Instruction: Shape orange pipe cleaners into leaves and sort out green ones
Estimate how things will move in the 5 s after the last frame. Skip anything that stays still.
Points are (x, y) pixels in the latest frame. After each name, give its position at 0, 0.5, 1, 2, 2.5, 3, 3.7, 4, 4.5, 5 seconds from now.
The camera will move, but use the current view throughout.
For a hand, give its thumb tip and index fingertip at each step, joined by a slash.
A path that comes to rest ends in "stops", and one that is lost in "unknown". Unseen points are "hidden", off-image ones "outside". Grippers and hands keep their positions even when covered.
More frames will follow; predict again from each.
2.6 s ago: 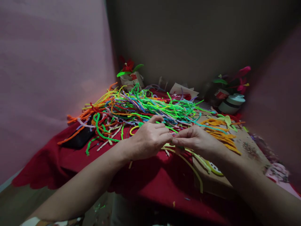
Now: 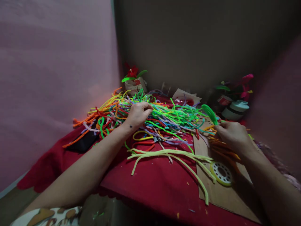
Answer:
green pipe cleaner leaf: (210, 115) (209, 126) (206, 127) (206, 124) (207, 124) (207, 125) (216, 110) (210, 116) (211, 121) (211, 121)
pair of green pipe cleaners: hidden hidden hidden hidden hidden hidden hidden hidden (174, 102) (166, 92)
left hand: (151, 110)/(153, 111) (149, 114)/(152, 114) (152, 118)/(154, 119) (152, 118)/(156, 117) (151, 116)/(153, 118) (151, 119)/(153, 121) (166, 105)/(170, 106) (171, 114)/(171, 114) (169, 105)/(171, 105) (165, 94)/(164, 94)
right hand: (217, 127)/(216, 133) (220, 124)/(222, 126) (213, 127)/(209, 126) (213, 126)/(211, 127) (212, 126)/(209, 126) (216, 127)/(212, 128) (223, 124)/(218, 119) (214, 127)/(211, 125) (210, 124)/(204, 124) (178, 117)/(170, 112)

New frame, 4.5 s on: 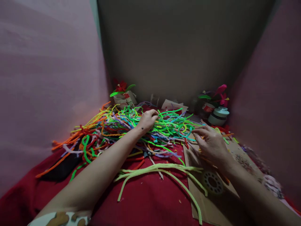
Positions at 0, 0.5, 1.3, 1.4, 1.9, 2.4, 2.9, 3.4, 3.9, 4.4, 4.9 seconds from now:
pair of green pipe cleaners: (162, 114) (152, 105) (199, 97) (192, 107) (176, 133) (175, 138) (180, 138) (174, 136) (176, 135) (178, 140) (182, 142)
left hand: (157, 117)/(159, 117) (152, 108)/(151, 108) (152, 117)/(154, 116) (160, 118)/(160, 114) (171, 131)/(170, 139) (177, 139)/(173, 149) (179, 142)/(178, 143) (177, 137)/(174, 142) (176, 135)/(175, 138) (180, 143)/(177, 140) (185, 147)/(181, 144)
right hand: (196, 133)/(191, 134) (166, 128)/(158, 124) (203, 90)/(197, 93) (201, 100)/(195, 102) (185, 132)/(178, 139) (177, 142)/(175, 144) (181, 138)/(181, 145) (184, 139)/(179, 133) (186, 138)/(183, 143) (181, 143)/(178, 147) (183, 142)/(187, 148)

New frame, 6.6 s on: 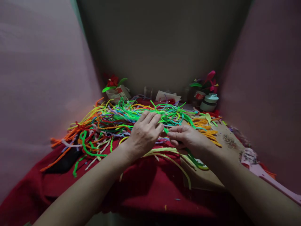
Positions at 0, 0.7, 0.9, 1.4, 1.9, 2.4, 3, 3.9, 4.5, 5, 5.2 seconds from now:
pair of green pipe cleaners: (166, 131) (147, 139) (142, 137) (160, 153) (164, 144) (165, 141) (164, 148) (166, 147) (165, 149) (166, 145) (168, 144)
left hand: (163, 129)/(160, 128) (139, 137)/(140, 137) (134, 135)/(135, 135) (155, 151)/(153, 150) (120, 122)/(125, 124) (143, 124)/(148, 118) (142, 116)/(139, 116) (141, 119)/(138, 123) (140, 117)/(140, 117) (141, 117)/(139, 116) (162, 143)/(162, 138)
right hand: (166, 133)/(169, 138) (195, 174)/(183, 182) (210, 160)/(195, 153) (152, 152)/(159, 162) (168, 151)/(167, 156) (167, 143)/(164, 150) (170, 150)/(167, 156) (166, 149)/(163, 156) (170, 152)/(166, 156) (166, 146)/(163, 153) (168, 147)/(169, 153)

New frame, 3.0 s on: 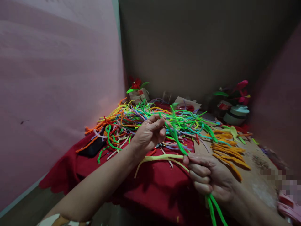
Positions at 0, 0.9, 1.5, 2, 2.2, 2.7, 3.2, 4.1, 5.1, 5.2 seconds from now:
pair of green pipe cleaners: (185, 154) (185, 154) (185, 155) (186, 152) (188, 151) (187, 148) (191, 147) (188, 148) (189, 156) (187, 156)
left hand: (167, 119)/(162, 119) (162, 122)/(158, 125) (162, 120)/(162, 120) (162, 119)/(160, 118) (182, 149)/(181, 143) (188, 141)/(182, 146) (191, 142)/(187, 146) (186, 147)/(183, 152) (189, 165)/(198, 156) (188, 157)/(192, 154)
right hand: (191, 158)/(188, 163) (186, 157)/(182, 163) (190, 160)/(185, 163) (187, 153)/(182, 159) (189, 154)/(189, 161) (191, 152)/(190, 157) (192, 149)/(192, 152) (190, 150)/(192, 154) (192, 152)/(194, 156) (192, 154)/(193, 158)

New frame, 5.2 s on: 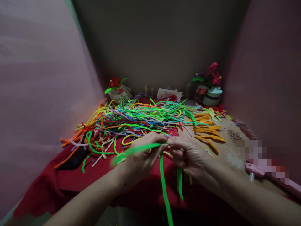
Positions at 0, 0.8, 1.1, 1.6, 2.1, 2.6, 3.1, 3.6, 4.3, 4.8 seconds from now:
pair of green pipe cleaners: (164, 146) (162, 151) (166, 153) (162, 167) (161, 156) (159, 141) (157, 138) (152, 139) (159, 151) (157, 139)
left hand: (164, 147)/(168, 142) (159, 151)/(168, 145) (160, 150)/(165, 150) (165, 165)/(154, 179) (155, 161)/(160, 158) (163, 147)/(157, 154) (157, 141)/(156, 145) (151, 134)/(149, 141) (151, 130)/(151, 135) (152, 134)/(152, 138)
right hand: (168, 143)/(171, 146) (168, 146)/(171, 147) (168, 150)/(173, 153) (171, 177)/(162, 178) (160, 154)/(169, 161) (163, 149)/(161, 152) (160, 148)/(160, 152) (168, 139)/(160, 129) (152, 141)/(154, 149) (156, 142)/(160, 149)

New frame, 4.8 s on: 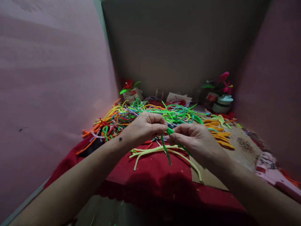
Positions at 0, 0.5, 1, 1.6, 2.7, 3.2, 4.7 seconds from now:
pair of green pipe cleaners: (172, 135) (175, 142) (173, 139) (173, 134) (169, 133) (167, 129) (176, 140)
left hand: (168, 130)/(168, 133) (169, 126)/(167, 129) (168, 119)/(167, 124) (172, 120)/(165, 128) (171, 128)/(164, 134) (175, 133)/(170, 137) (172, 140)/(172, 144)
right hand: (171, 137)/(174, 144) (168, 142)/(171, 148) (167, 139)/(167, 144) (171, 138)/(170, 142) (170, 141)/(171, 146) (172, 139)/(174, 145) (175, 143)/(179, 149)

